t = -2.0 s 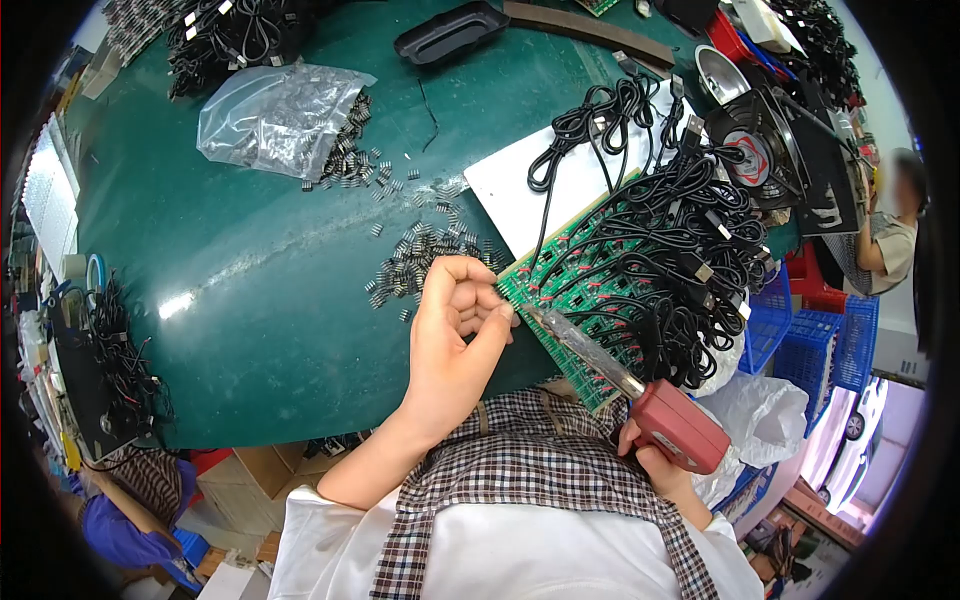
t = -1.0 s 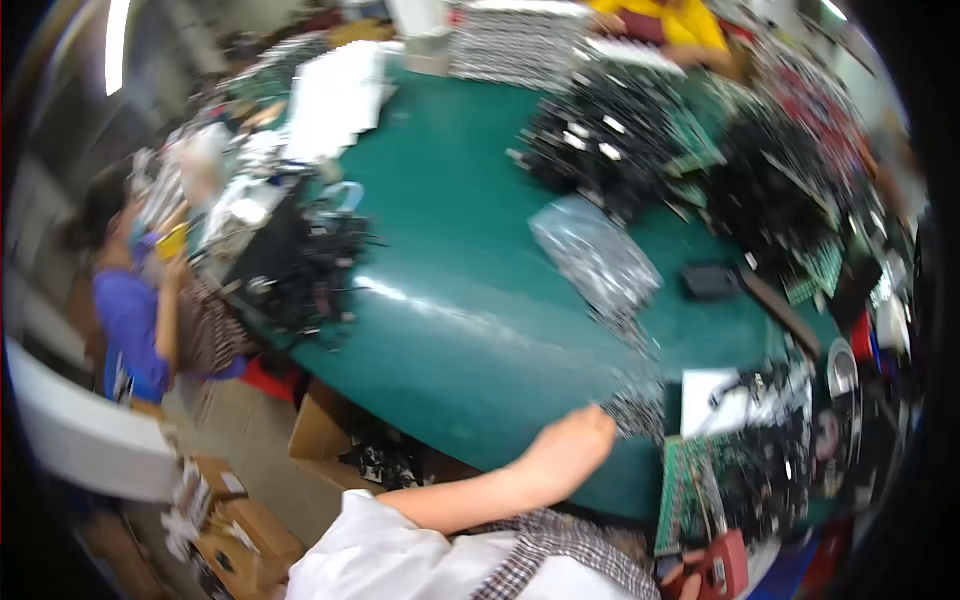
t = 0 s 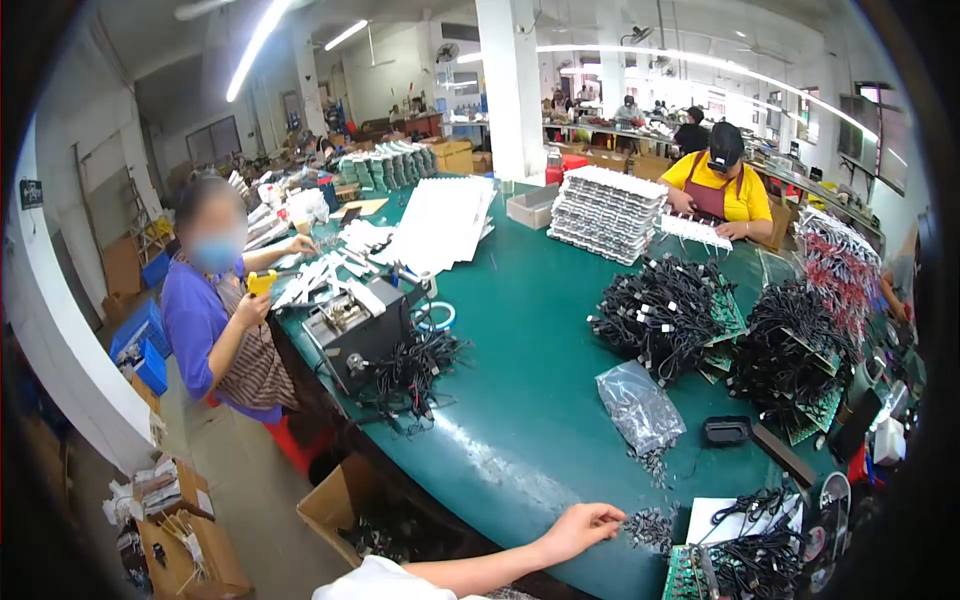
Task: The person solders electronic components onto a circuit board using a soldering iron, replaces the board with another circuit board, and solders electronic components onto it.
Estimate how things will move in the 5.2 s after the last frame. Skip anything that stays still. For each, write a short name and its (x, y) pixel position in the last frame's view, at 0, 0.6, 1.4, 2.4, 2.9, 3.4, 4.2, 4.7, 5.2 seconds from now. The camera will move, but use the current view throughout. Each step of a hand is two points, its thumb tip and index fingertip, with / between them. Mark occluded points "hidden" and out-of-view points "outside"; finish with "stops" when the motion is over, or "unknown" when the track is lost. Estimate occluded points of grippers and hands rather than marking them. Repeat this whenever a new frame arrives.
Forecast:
small black pin connector: hidden hidden hidden (617, 528) (655, 574) stops
left hand: (614, 526)/(621, 519) (615, 527)/(622, 519) (615, 529)/(621, 522) (616, 529)/(619, 522) (657, 572)/(663, 550) stops

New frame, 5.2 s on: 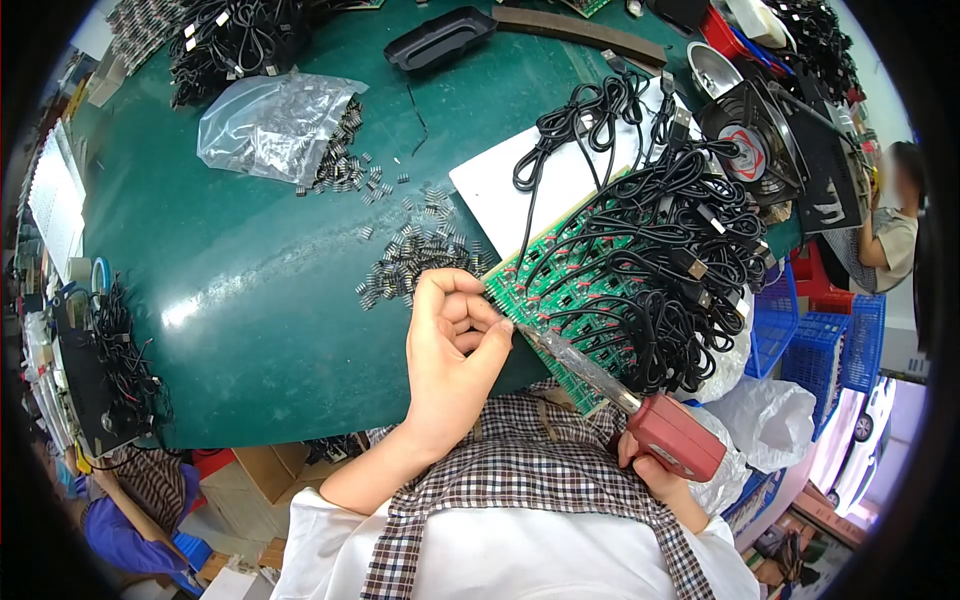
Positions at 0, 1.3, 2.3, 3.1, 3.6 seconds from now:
small black pin connector: hidden (338, 301) (523, 334) stops
left hand: (503, 322)/(476, 288) (338, 313)/(335, 296) (517, 339)/(501, 314) stops
right hand: (618, 457)/(630, 420) (647, 470)/(645, 406) (639, 468)/(634, 421) (630, 462)/(629, 439) (617, 453)/(625, 430)

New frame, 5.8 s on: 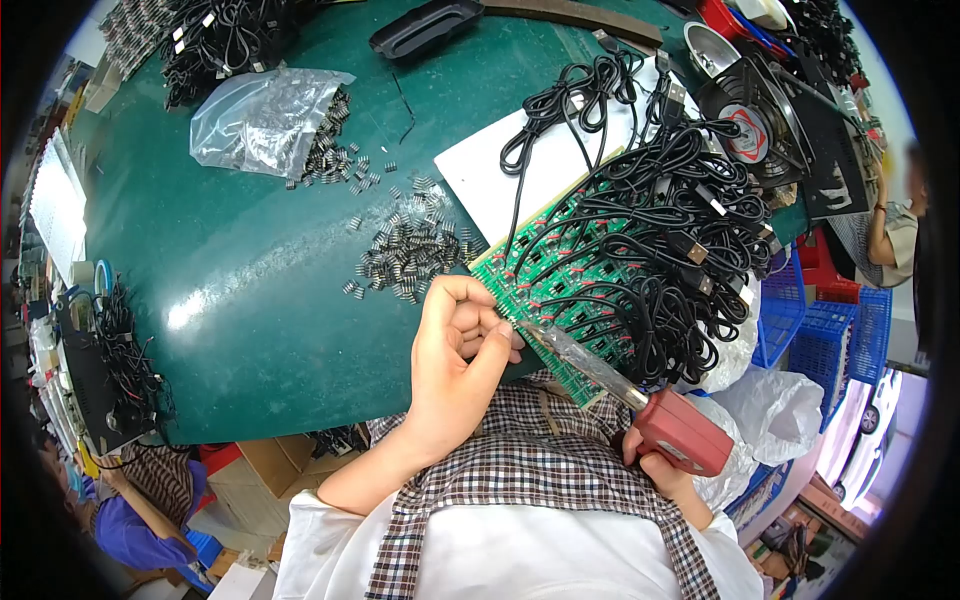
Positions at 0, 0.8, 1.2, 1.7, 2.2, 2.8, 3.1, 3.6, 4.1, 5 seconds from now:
red-handled soldering iron: (660, 414) (661, 411) (661, 415) (661, 415) (666, 419) (670, 421) stops
small black pin connector: hidden hidden hidden (352, 291) (352, 291) (352, 291) (352, 291) (342, 290) (453, 340) (526, 342)
left hand: (505, 325)/(487, 300) (503, 326)/(486, 299) (505, 326)/(488, 297) (506, 333)/(489, 300) (507, 334)/(489, 300) (507, 335)/(488, 298) (375, 319)/(345, 283) (343, 299)/(338, 289) (439, 341)/(439, 332) (514, 342)/(494, 327)
right hand: (625, 458)/(633, 415) (612, 453)/(625, 421) (636, 468)/(632, 414) (634, 466)/(632, 410) (636, 471)/(635, 415) (639, 473)/(637, 419) (642, 476)/(637, 425) (653, 474)/(653, 411) (658, 472)/(638, 423) (651, 471)/(643, 421)

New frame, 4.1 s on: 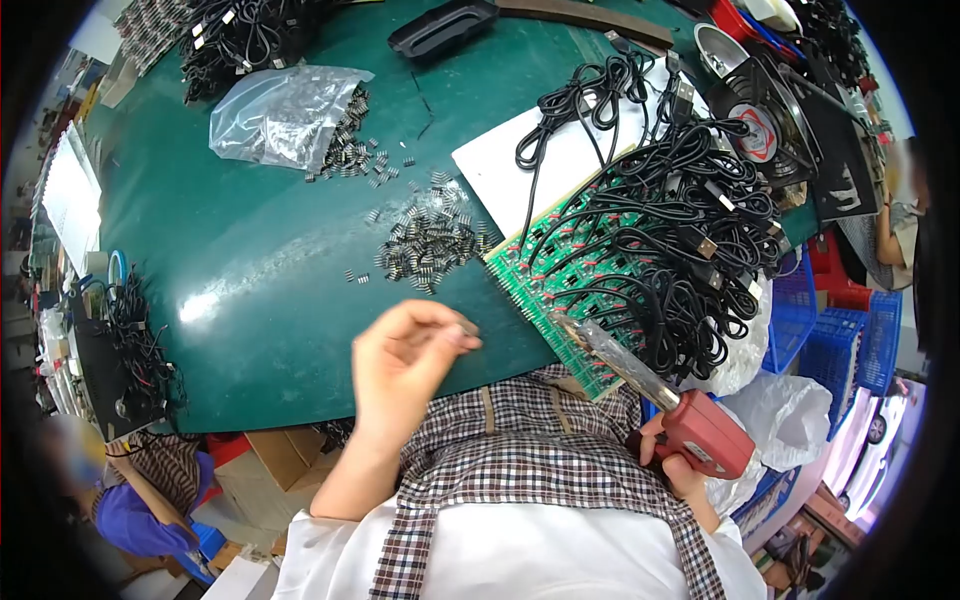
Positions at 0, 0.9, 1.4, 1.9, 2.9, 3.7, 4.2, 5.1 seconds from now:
small black pin connector: (468, 328) (539, 332) (540, 332) (540, 332) (541, 333) (541, 333) hidden hidden
small black pin connector: (363, 279) (363, 279) (363, 279) (363, 279) (363, 279) (359, 284) (549, 355) (550, 345)
left hand: (453, 330)/(454, 321) (527, 333)/(508, 317) (528, 333)/(508, 321) unknown
right hand: (666, 467)/(648, 419) (660, 466)/(653, 416) (639, 469)/(659, 406) (640, 475)/(662, 411) (652, 477)/(657, 426) (661, 473)/(652, 430) (659, 475)/(655, 431) (647, 479)/(666, 409)

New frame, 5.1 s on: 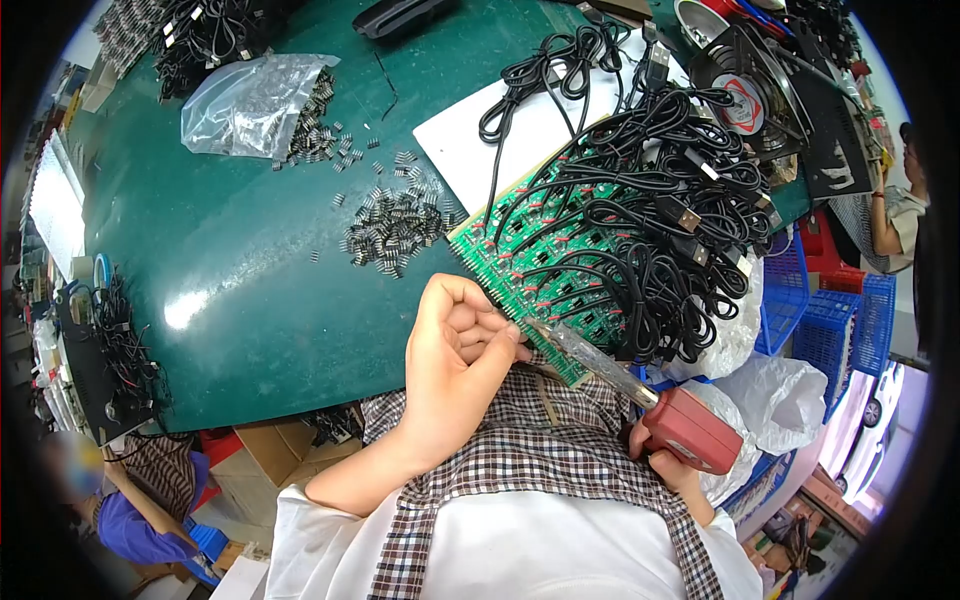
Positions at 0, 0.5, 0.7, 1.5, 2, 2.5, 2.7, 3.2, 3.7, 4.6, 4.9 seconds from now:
small black pin connector: (315, 255) (315, 255) (315, 255) (315, 255) (315, 255) (303, 263) (326, 283) (532, 358) (535, 347) hidden hidden
left hand: (510, 330)/(485, 306) (511, 329)/(483, 301) (511, 329)/(484, 301) (510, 333)/(485, 305) (427, 300)/(403, 270) (311, 269)/(298, 260) (328, 288)/(326, 276) (522, 360)/(515, 327) (524, 345)/(500, 328) unknown
right hand: (635, 469)/(653, 394) (635, 461)/(645, 405) (634, 464)/(646, 412) (635, 467)/(655, 408) (631, 469)/(655, 414) (652, 471)/(640, 429) (652, 469)/(643, 427) (645, 473)/(669, 399) (642, 471)/(658, 407) stops

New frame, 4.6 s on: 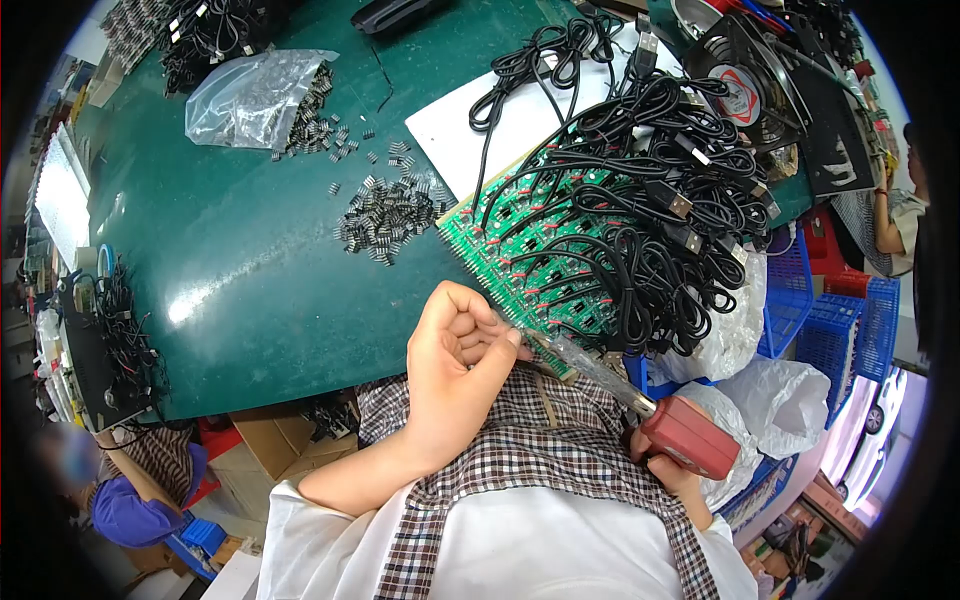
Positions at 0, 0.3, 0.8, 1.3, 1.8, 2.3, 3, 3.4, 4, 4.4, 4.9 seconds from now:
small black pin connector: hidden hidden hidden hidden (399, 301) (528, 352) stops

